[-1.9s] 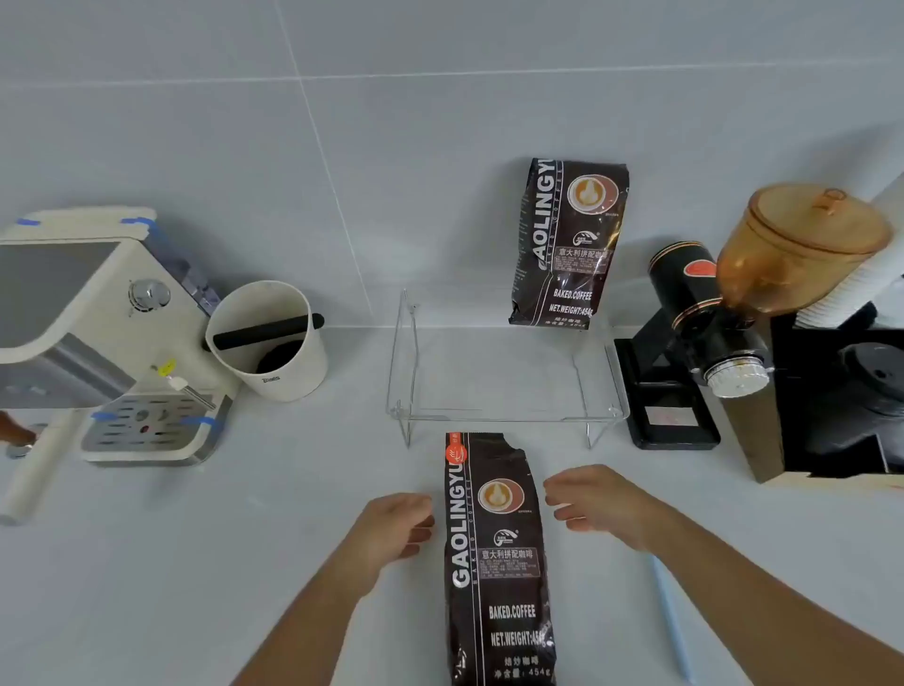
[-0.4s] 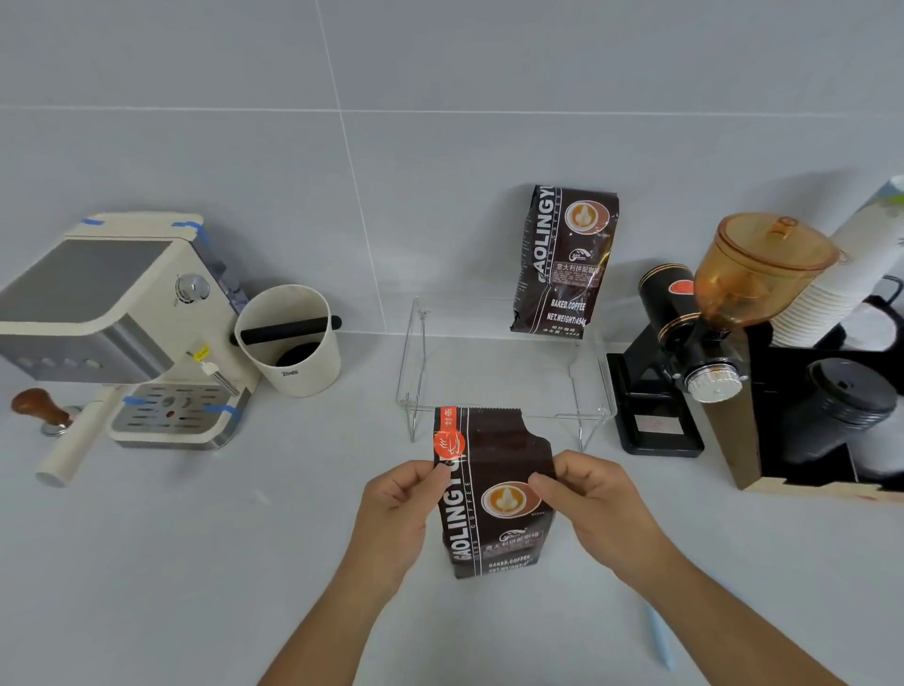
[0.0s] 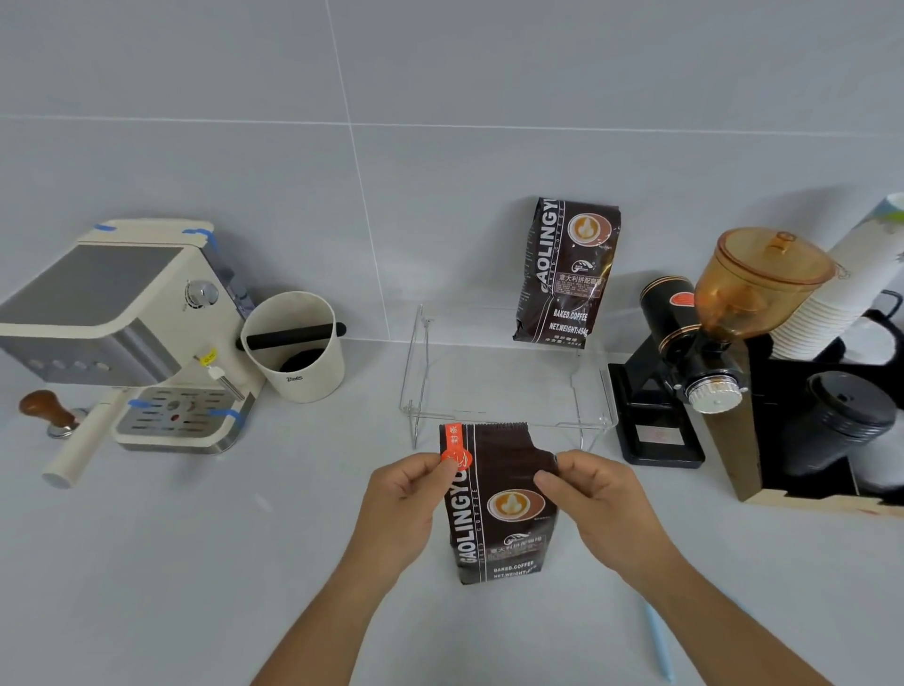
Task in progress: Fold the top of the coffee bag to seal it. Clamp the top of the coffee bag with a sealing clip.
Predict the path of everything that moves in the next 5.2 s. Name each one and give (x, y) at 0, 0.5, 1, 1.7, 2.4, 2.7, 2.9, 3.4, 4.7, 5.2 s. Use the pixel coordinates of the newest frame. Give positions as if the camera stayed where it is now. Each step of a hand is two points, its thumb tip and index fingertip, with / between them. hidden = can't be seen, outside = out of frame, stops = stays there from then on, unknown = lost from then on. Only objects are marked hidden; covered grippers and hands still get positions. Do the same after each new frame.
dark brown coffee bag with red sticker: (500, 511) (502, 513) (500, 516) (500, 529) (503, 531) (501, 541) stops
light blue sealing clip: (657, 634) (657, 634) (657, 634) (657, 634) (657, 634) (657, 634) (657, 634) (657, 634) (648, 584) (601, 506)
left hand: (454, 462)/(470, 468) (459, 461)/(470, 475) (462, 458)/(452, 413) (464, 469)/(468, 464) (475, 503)/(479, 465) (476, 496)/(484, 482) (471, 495)/(481, 491) (468, 497)/(480, 494) (456, 512)/(472, 500) (445, 511)/(461, 498)
right hand: (539, 476)/(530, 479) (537, 461)/(533, 463) (528, 456)/(523, 416) (522, 468)/(512, 466) (516, 467)/(504, 465) (518, 506)/(504, 492) (518, 499)/(506, 496) (547, 495)/(532, 492) (704, 580)/(703, 594) (650, 499)/(638, 489)

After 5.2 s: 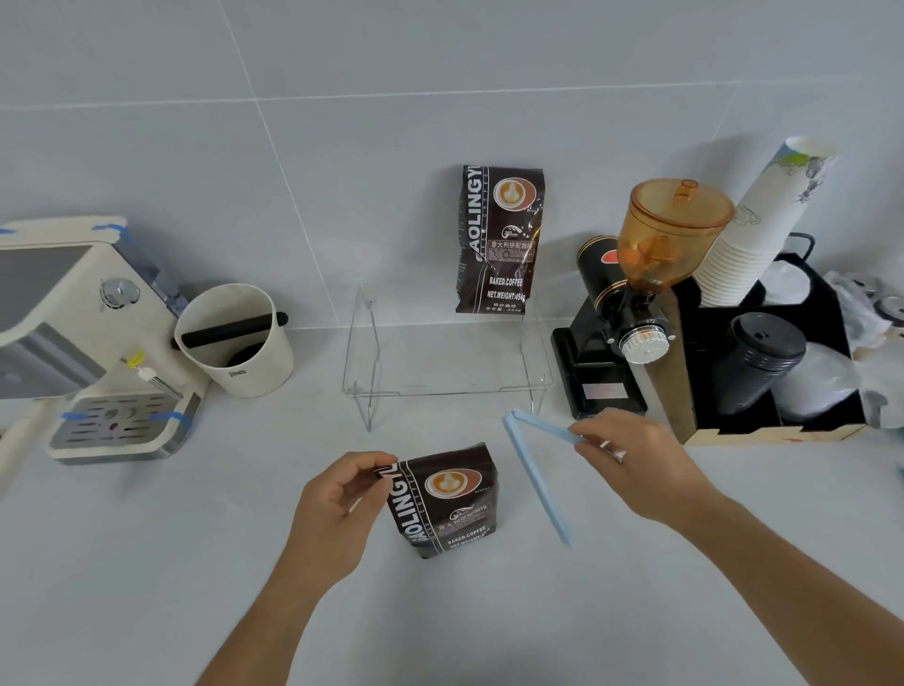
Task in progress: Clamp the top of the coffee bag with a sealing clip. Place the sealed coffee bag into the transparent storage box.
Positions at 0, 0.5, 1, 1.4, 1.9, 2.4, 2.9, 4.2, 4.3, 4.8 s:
dark brown coffee bag with red sticker: (445, 502) (449, 506) (443, 505) (441, 500) (443, 503) (446, 508) (446, 510) (447, 501) (446, 498) (426, 423)
light blue sealing clip: (538, 460) (431, 464) (425, 478) (424, 471) (436, 460) (452, 459) (450, 465) (441, 456) (441, 453) (418, 354)
left hand: (385, 482)/(397, 467) (397, 478)/(377, 435) (385, 482)/(390, 452) (388, 477)/(385, 432) (396, 485)/(389, 446) (434, 458)/(434, 442) (432, 466)/(431, 459) (417, 533)/(411, 496) (417, 530)/(414, 493) (389, 461)/(387, 427)
right hand: (582, 447)/(570, 439) (468, 419)/(452, 411) (443, 435)/(427, 439) (465, 525)/(435, 413) (481, 474)/(457, 415) (487, 459)/(478, 443) (488, 455)/(481, 449) (480, 516)/(475, 469) (480, 515)/(474, 470) (460, 440)/(459, 400)

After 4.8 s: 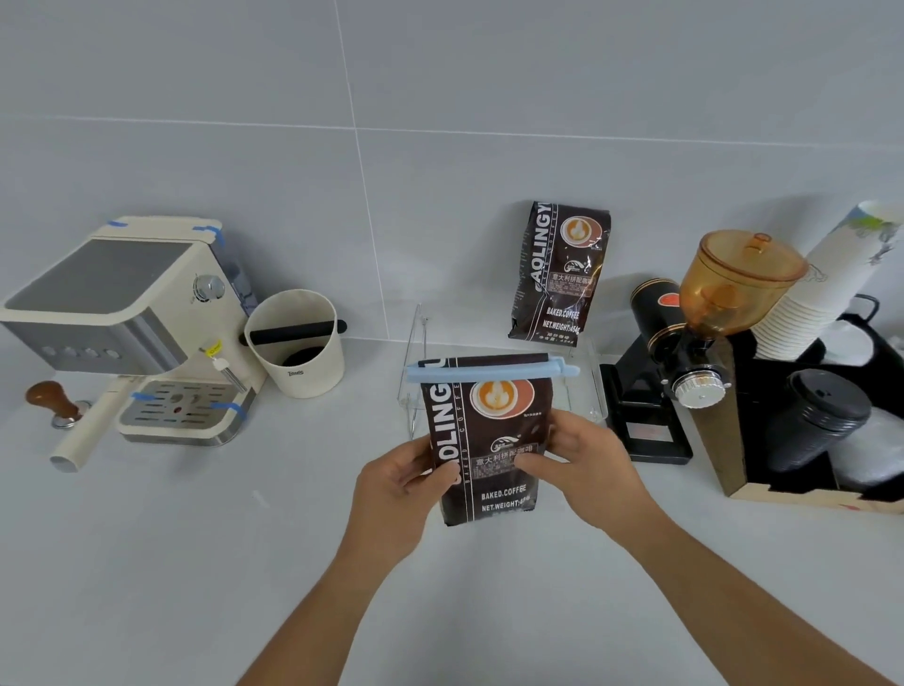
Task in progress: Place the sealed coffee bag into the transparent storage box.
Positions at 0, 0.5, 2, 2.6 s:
dark brown coffee bag with red sticker: (487, 438) (489, 289) (461, 264) (463, 263)
light blue sealing clip: (492, 371) (498, 201) (468, 206) (470, 202)
left hand: (448, 471)/(450, 438) (446, 319)/(453, 284) (436, 278)/(438, 255) (441, 273)/(444, 250)
right hand: (518, 458)/(521, 420) (521, 320)/(525, 279) (479, 279)/(477, 251) (483, 274)/(484, 251)

